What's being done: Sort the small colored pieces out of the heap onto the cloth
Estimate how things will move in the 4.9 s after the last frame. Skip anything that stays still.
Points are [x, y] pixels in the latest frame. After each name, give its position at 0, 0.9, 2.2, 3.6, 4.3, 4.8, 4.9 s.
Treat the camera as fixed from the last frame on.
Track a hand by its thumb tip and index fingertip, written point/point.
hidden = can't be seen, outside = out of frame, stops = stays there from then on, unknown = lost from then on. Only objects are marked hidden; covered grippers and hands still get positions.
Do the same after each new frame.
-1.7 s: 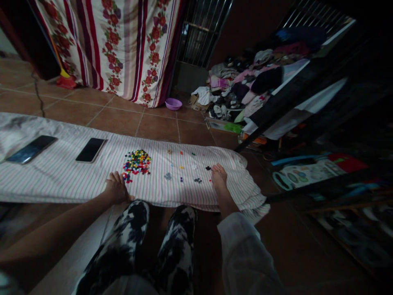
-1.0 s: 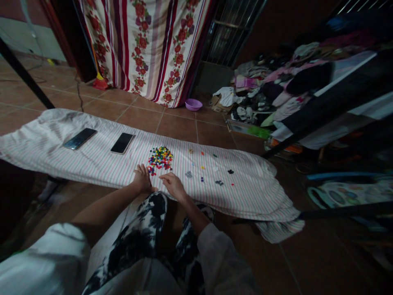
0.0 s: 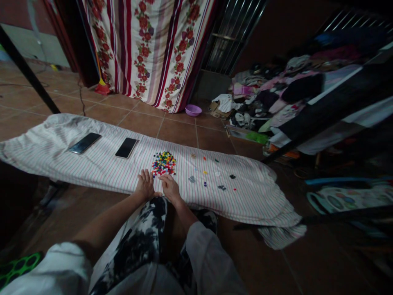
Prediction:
left hand: [162, 193]/[151, 174] [155, 178]/[153, 176] [154, 172]/[150, 165] stops
right hand: [164, 182]/[158, 179] [164, 181]/[159, 181] [165, 182]/[159, 181] [158, 172]/[158, 170] [161, 168]/[161, 169] [164, 168]/[167, 167] [166, 169]/[168, 168]

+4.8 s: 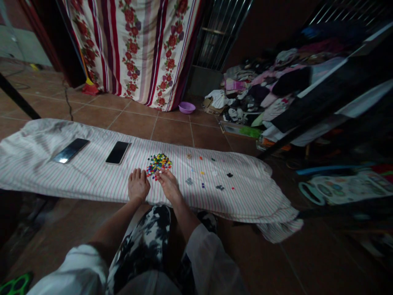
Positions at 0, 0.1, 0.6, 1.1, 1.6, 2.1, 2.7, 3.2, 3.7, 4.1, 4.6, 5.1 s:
small white piece: hidden hidden [166, 174] [172, 173] [177, 173] [199, 174] [220, 174] [218, 172] [218, 172] [215, 173] stops
right hand: [159, 173]/[162, 172] [161, 174]/[163, 172] [168, 176]/[168, 173] [174, 175]/[174, 172] [178, 175]/[178, 172] [200, 173]/[201, 172] [221, 177]/[219, 174] [220, 178]/[217, 172] [219, 177]/[217, 172] [221, 174]/[219, 169] [176, 177]/[172, 174] [161, 176]/[158, 173]

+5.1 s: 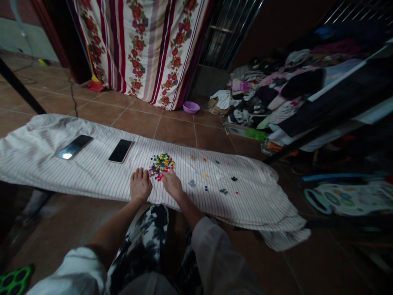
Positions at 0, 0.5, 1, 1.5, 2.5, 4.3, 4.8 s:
small dark gray piece: hidden hidden hidden hidden hidden [167, 176] [188, 184]
right hand: [164, 177]/[160, 173] [166, 184]/[162, 177] [159, 177]/[154, 173] [157, 175]/[153, 173] [157, 174]/[154, 174] [166, 179]/[167, 180] unknown

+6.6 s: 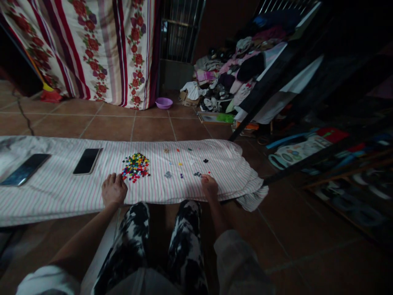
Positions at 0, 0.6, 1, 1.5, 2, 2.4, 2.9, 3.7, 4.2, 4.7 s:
small red piece: hidden hidden hidden hidden hidden hidden hidden hidden [133, 176] [163, 174]
right hand: [204, 179]/[201, 176] [203, 178]/[201, 173] [194, 175]/[197, 170] [196, 175]/[194, 172] [196, 175]/[194, 172] [196, 174]/[194, 170] [168, 172]/[166, 171] [137, 178]/[137, 178] [137, 178]/[134, 175] [167, 178]/[163, 176]

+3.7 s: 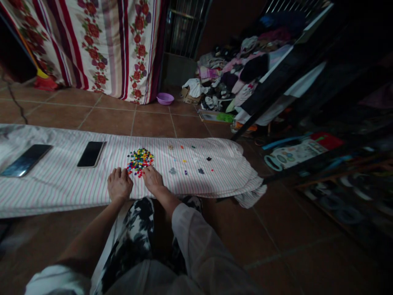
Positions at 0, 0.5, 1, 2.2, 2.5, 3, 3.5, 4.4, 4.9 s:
small red piece: hidden [140, 172] [172, 171] [213, 168] stops
right hand: [143, 174]/[142, 174] [143, 174]/[139, 170] [173, 174]/[169, 173] [213, 171]/[211, 168] [213, 171]/[210, 168] [213, 171]/[210, 170] [214, 173]/[213, 169] [154, 170]/[150, 167] [150, 168]/[147, 168]

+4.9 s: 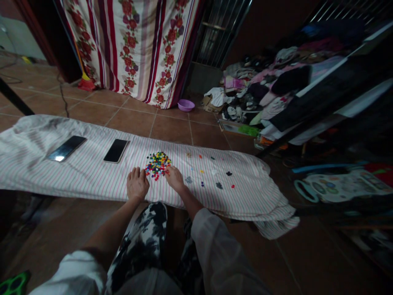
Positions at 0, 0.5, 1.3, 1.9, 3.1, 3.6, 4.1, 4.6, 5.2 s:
small red piece: [166, 170] [168, 167] [208, 179] [235, 187] [233, 186] [236, 189] stops
small tan piece: hidden hidden hidden hidden hidden hidden hidden [147, 170] [190, 157]

